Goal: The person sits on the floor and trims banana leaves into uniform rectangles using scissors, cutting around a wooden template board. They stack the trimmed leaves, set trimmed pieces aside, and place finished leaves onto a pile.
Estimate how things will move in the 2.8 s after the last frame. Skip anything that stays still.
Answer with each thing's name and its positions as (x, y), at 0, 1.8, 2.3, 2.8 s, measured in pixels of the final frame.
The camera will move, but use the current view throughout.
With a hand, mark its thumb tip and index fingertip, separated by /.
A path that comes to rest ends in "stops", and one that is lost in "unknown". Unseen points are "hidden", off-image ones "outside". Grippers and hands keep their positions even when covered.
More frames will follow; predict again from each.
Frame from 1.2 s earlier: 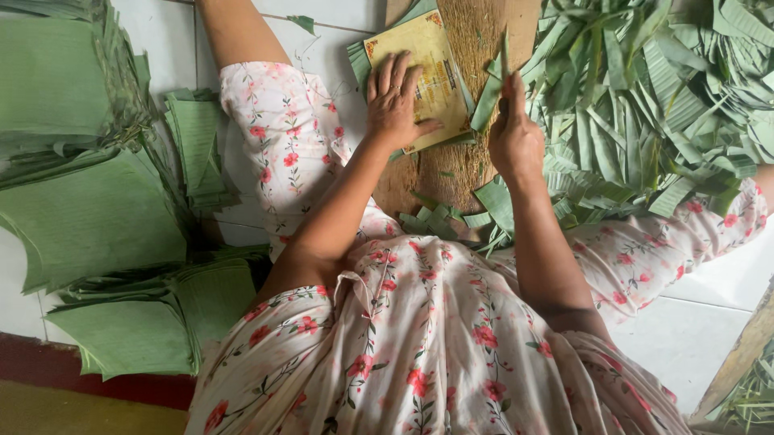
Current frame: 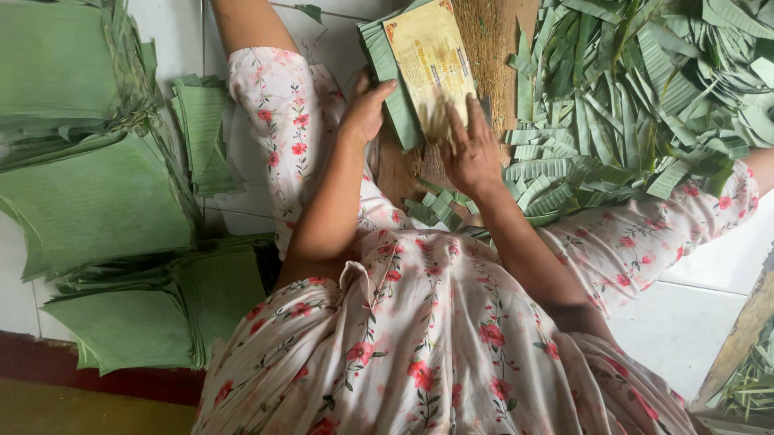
yellow template board: (432, 66) (440, 46) stops
small stack of trimmed leaf rectangles: (389, 80) hidden hidden outside
left hand: (395, 78)/(389, 54) (415, 96)/(408, 75) (420, 111)/(417, 87) (419, 115)/(415, 90)

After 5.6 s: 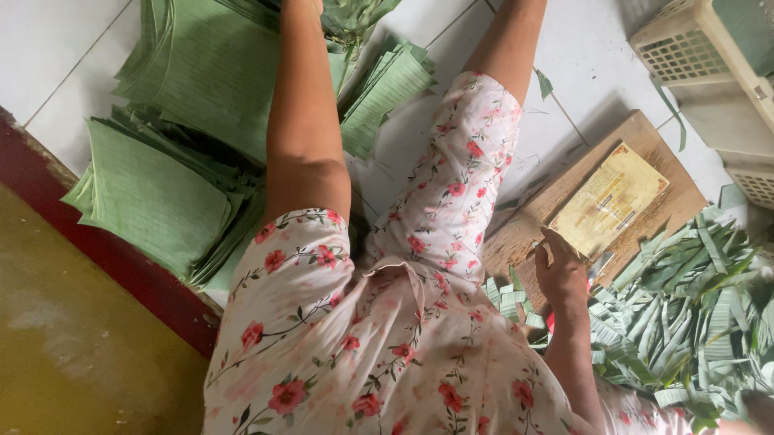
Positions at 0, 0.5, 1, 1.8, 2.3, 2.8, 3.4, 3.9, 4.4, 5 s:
bundle of untrimmed banana leaves: hidden (478, 101) (582, 276) (581, 289) (568, 294) (585, 313) (584, 311) (584, 309) (590, 309) (559, 279)
right hand: (539, 246)/(544, 227) (585, 251)/(561, 205) (600, 344)/(603, 296) (659, 346)/(620, 290) (571, 310)/(580, 295) (616, 403)/(653, 353) (602, 359)/(621, 353) (591, 362)/(625, 357) (599, 355)/(601, 354) outside

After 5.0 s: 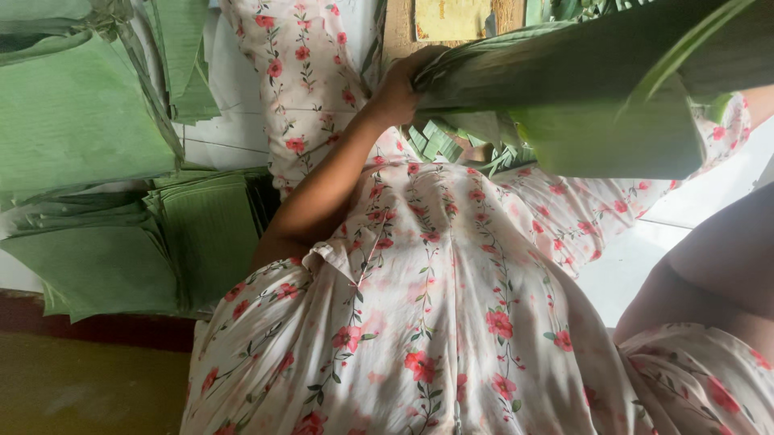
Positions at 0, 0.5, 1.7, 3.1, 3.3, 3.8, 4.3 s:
bundle of untrimmed banana leaves: (466, 82) (477, 122) (494, 79) (491, 76) (486, 79) (476, 68) (491, 64)
banana leaf sheet: (617, 97) outside outside stops
left hand: (440, 87)/(449, 51) (441, 120)/(447, 93) (439, 80)/(442, 59) (433, 83)/(440, 54) (430, 81)/(438, 58) (426, 78)/(433, 52) (431, 79)/(439, 52)
right hand: (688, 54)/(700, 42) outside (674, 78)/(711, 56) (503, 124)/(528, 93) (543, 114)/(551, 109) (709, 33)/(729, 6) (539, 116)/(546, 93)

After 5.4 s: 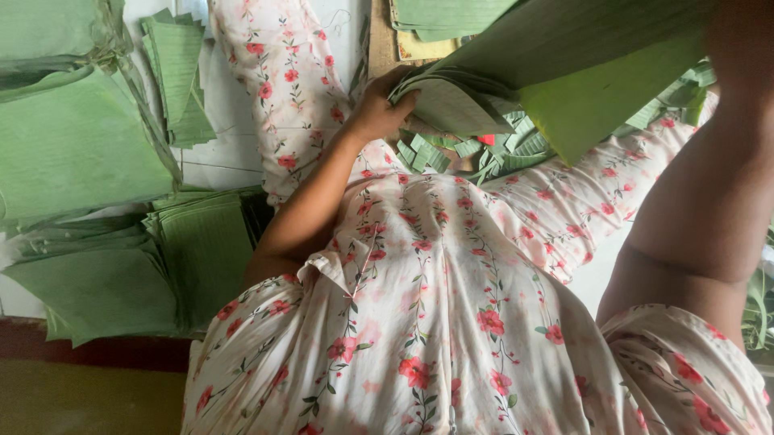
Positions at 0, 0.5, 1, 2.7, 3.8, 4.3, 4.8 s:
bundle of untrimmed banana leaves: (453, 99) (466, 88) (468, 91) (465, 106) (459, 95) (468, 97) (469, 104)
banana leaf sheet: hidden hidden (611, 70) outside outside stops
left hand: (416, 94)/(420, 74) (412, 92)/(417, 75) (410, 98)/(414, 77) (408, 110)/(425, 85) (417, 108)/(427, 71) (420, 100)/(425, 75) (413, 113)/(426, 90)

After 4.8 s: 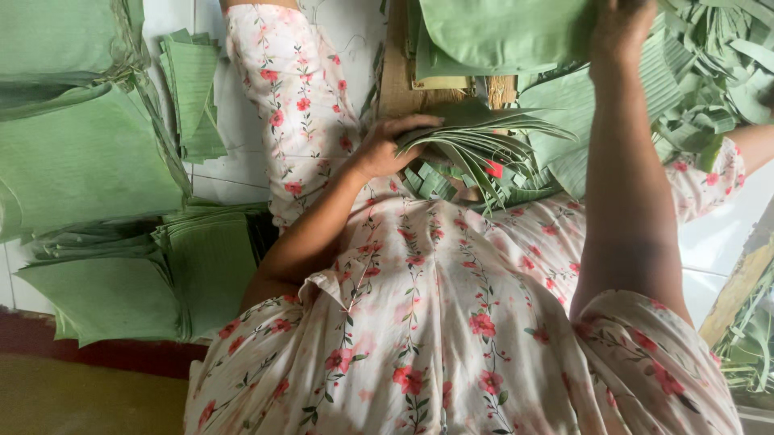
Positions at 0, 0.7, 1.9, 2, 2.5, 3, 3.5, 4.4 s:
bundle of untrimmed banana leaves: (478, 140) (487, 117) (485, 128) (476, 124) (466, 131) (453, 128) (459, 144) (469, 136)
banana leaf sheet with rounded corner: (508, 30) (489, 87) stops
left hand: (421, 144)/(435, 124) (431, 110)/(429, 89) (436, 125)/(442, 102) (438, 129)/(443, 108) (437, 124)/(441, 109) (420, 104)/(422, 94) (423, 118)/(428, 100) (431, 96)/(444, 90)
right hand: outside (612, 73)/(535, 73) (538, 130)/(556, 88) (526, 132)/(531, 101) (504, 135)/(504, 99) (532, 147)/(514, 112) (538, 162)/(514, 123) (499, 135)/(498, 121)

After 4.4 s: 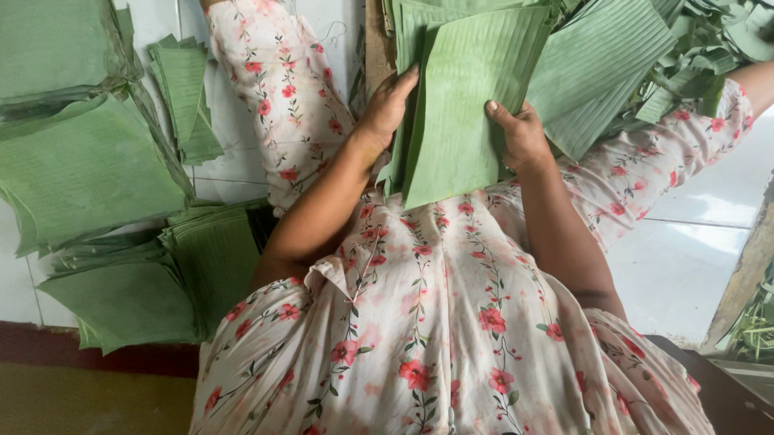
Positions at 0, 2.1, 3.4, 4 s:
bundle of untrimmed banana leaves: (460, 109) (427, 145) (450, 92) (442, 91)
right hand: (489, 104)/(487, 90) (485, 159)/(479, 135) (478, 98)/(481, 47) (471, 78)/(469, 80)

